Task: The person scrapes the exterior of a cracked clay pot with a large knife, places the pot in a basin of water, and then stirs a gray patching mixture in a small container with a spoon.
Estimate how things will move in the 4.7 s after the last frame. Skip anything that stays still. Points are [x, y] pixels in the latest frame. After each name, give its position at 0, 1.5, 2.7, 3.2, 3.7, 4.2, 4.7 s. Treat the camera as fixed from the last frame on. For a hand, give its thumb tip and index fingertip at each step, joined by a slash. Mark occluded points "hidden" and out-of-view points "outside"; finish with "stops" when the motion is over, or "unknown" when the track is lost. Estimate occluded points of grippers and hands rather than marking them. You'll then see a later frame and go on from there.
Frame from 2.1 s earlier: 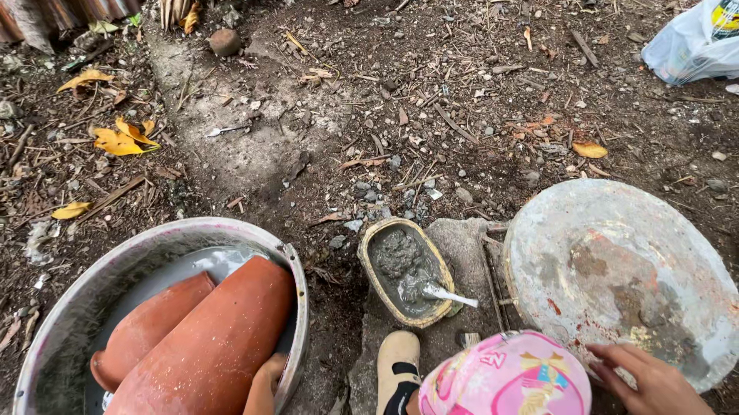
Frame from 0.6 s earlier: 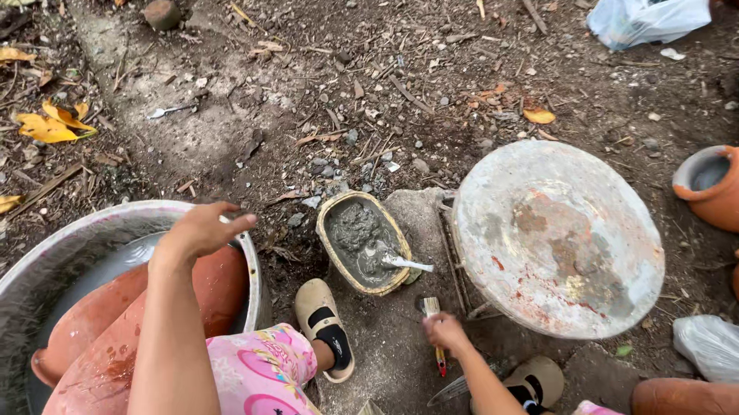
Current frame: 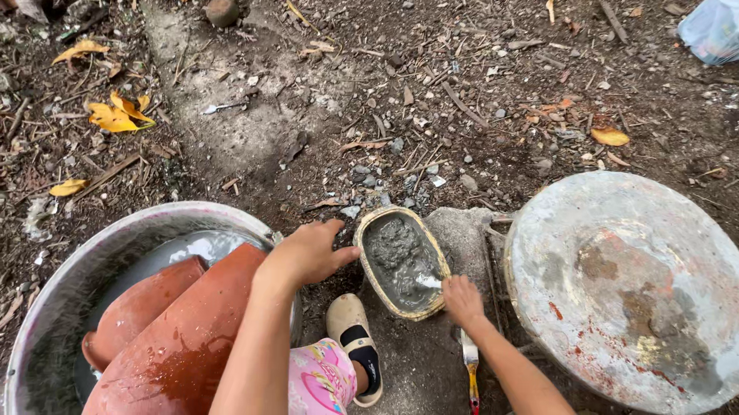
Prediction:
white plastic spoon: [434, 282] [437, 285] [438, 277] [423, 272] [453, 276] [444, 286] [434, 295]
left hand: [356, 253]/[338, 226] [368, 238]/[348, 219] [379, 240]/[360, 223] [388, 235]/[367, 218] stops
right hand: [455, 295]/[450, 280] [445, 289]/[446, 297] [450, 298]/[452, 291] [442, 289]/[439, 278] [464, 291]/[462, 297] [450, 303]/[447, 309] [446, 317]/[446, 301]

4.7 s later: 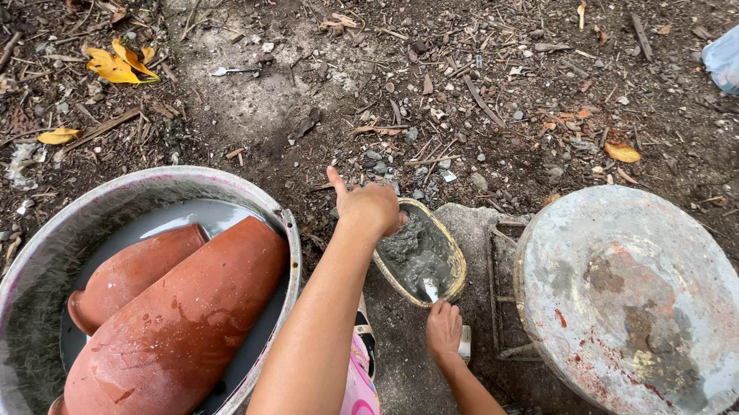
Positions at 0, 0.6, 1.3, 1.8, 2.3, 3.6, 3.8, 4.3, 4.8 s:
white plastic spoon: [432, 292] [441, 285] [447, 284] [445, 277] [451, 278] [449, 275] [445, 263] [454, 282] [439, 298]
left hand: [406, 220]/[384, 201] [407, 221]/[384, 192] [403, 221]/[378, 203] [403, 220]/[379, 205] [400, 221]/[374, 207] [399, 220]/[374, 214] [402, 220]/[379, 208] stops
right hand: [440, 315]/[442, 300] [446, 295]/[444, 300] [454, 289]/[449, 297] [452, 285]/[447, 294] [459, 279]/[458, 287] [453, 284]/[455, 292] [450, 274]/[456, 278] [461, 296]/[458, 306] [446, 315]/[451, 319]

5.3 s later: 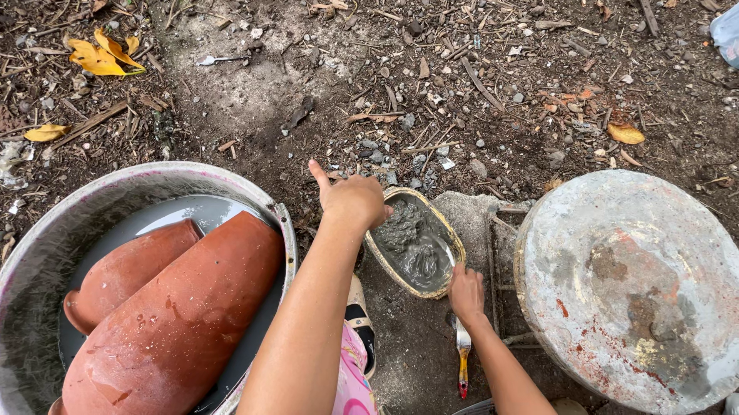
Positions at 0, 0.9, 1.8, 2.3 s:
white plastic spoon: [450, 258] [438, 263] [428, 261] [456, 270]
left hand: [392, 213]/[366, 204] [398, 212]/[374, 200] [412, 219]/[386, 199] [408, 218]/[385, 197]
right hand: [454, 271]/[458, 274] [442, 279]/[445, 284] [437, 277]/[438, 282] [471, 282]/[473, 285]

